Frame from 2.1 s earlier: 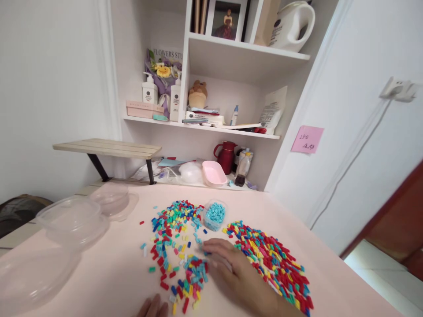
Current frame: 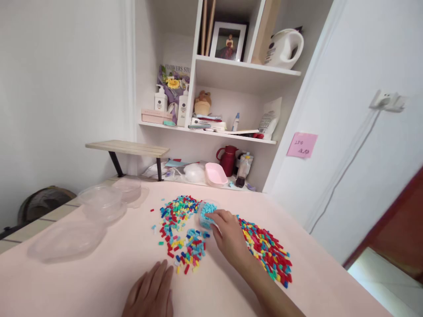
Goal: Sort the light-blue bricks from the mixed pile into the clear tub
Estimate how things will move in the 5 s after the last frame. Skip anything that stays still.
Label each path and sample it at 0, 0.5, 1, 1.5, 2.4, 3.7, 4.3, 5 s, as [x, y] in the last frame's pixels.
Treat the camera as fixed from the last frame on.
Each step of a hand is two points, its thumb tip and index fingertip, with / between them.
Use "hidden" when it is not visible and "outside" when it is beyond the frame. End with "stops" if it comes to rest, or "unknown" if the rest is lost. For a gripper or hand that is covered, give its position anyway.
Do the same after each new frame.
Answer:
small light-blue brick: hidden hidden [205, 249] [205, 253] [215, 210] hidden hidden hidden
small light-blue brick: hidden hidden hidden hidden hidden [206, 238] [216, 214] hidden
right hand: [214, 227]/[204, 219] [211, 251]/[199, 251] [213, 256]/[209, 256] [211, 260]/[206, 256] [220, 213]/[214, 212] [214, 242]/[204, 241] [218, 216]/[216, 218] [224, 247]/[221, 241]

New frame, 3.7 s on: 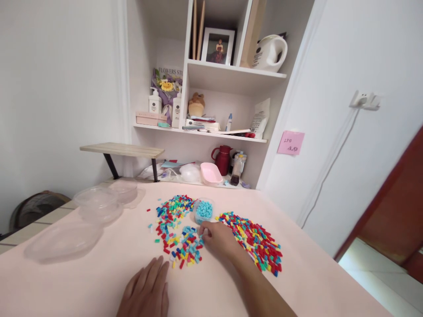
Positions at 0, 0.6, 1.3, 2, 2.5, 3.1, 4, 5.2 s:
small light-blue brick: [201, 233] [210, 211] hidden hidden hidden hidden hidden hidden
small light-blue brick: hidden hidden [215, 239] [211, 208] hidden hidden hidden hidden
small light-blue brick: hidden hidden hidden hidden hidden [201, 242] [206, 213] hidden
right hand: [209, 237]/[200, 236] [213, 212]/[210, 214] [219, 242]/[215, 235] [212, 209]/[209, 204] [202, 236]/[198, 238] [207, 250]/[201, 245] [207, 216]/[205, 214] [205, 243]/[195, 244]

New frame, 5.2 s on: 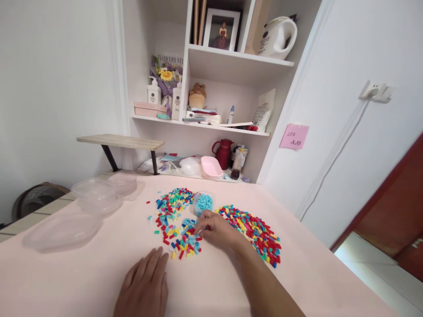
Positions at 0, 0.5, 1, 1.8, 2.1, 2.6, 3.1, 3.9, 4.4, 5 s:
small light-blue brick: hidden [196, 228] [207, 204] hidden hidden hidden hidden hidden hidden hidden
small light-blue brick: hidden hidden hidden hidden hidden [195, 236] [208, 206] hidden hidden hidden
right hand: [204, 235]/[194, 235] [201, 229]/[195, 230] [210, 205]/[206, 205] [198, 238]/[194, 233] [203, 236]/[195, 237] [200, 238]/[194, 238] [208, 207]/[206, 207] [203, 216]/[200, 219] [203, 239]/[203, 238] [199, 239]/[196, 236]

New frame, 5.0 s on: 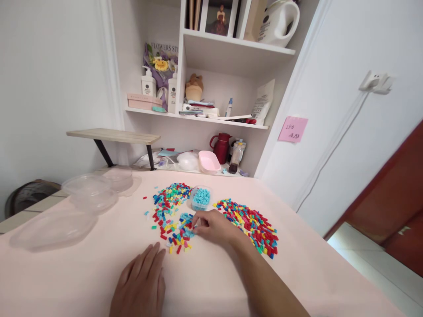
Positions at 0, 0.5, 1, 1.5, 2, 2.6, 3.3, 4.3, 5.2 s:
small light-blue brick: hidden hidden [197, 233] [197, 212] [207, 195] hidden hidden hidden hidden
small light-blue brick: hidden hidden hidden hidden hidden hidden [191, 235] [201, 206] hidden
right hand: [196, 233]/[193, 230] [203, 227]/[195, 226] [201, 239]/[196, 234] [200, 215]/[197, 214] [209, 197]/[205, 198] [194, 243]/[189, 232] [195, 242]/[188, 234] [202, 206]/[201, 207] [199, 240]/[196, 236]

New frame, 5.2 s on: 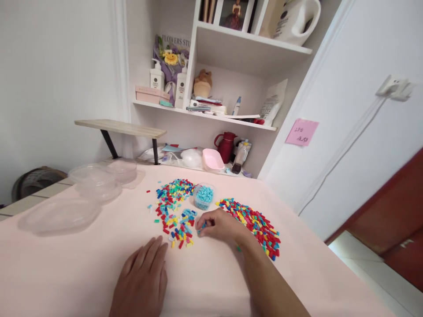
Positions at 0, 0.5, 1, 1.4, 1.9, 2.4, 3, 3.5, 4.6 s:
small light-blue brick: [198, 231] [212, 194] hidden hidden hidden hidden hidden hidden hidden
small light-blue brick: hidden hidden hidden hidden [195, 223] [212, 191] hidden hidden hidden
right hand: [201, 236]/[198, 232] [212, 196]/[210, 197] [201, 209]/[197, 212] [192, 238]/[184, 225] [198, 225]/[193, 227] [212, 192]/[211, 192] [199, 230]/[193, 227] [201, 229]/[195, 229] [192, 232]/[188, 230]

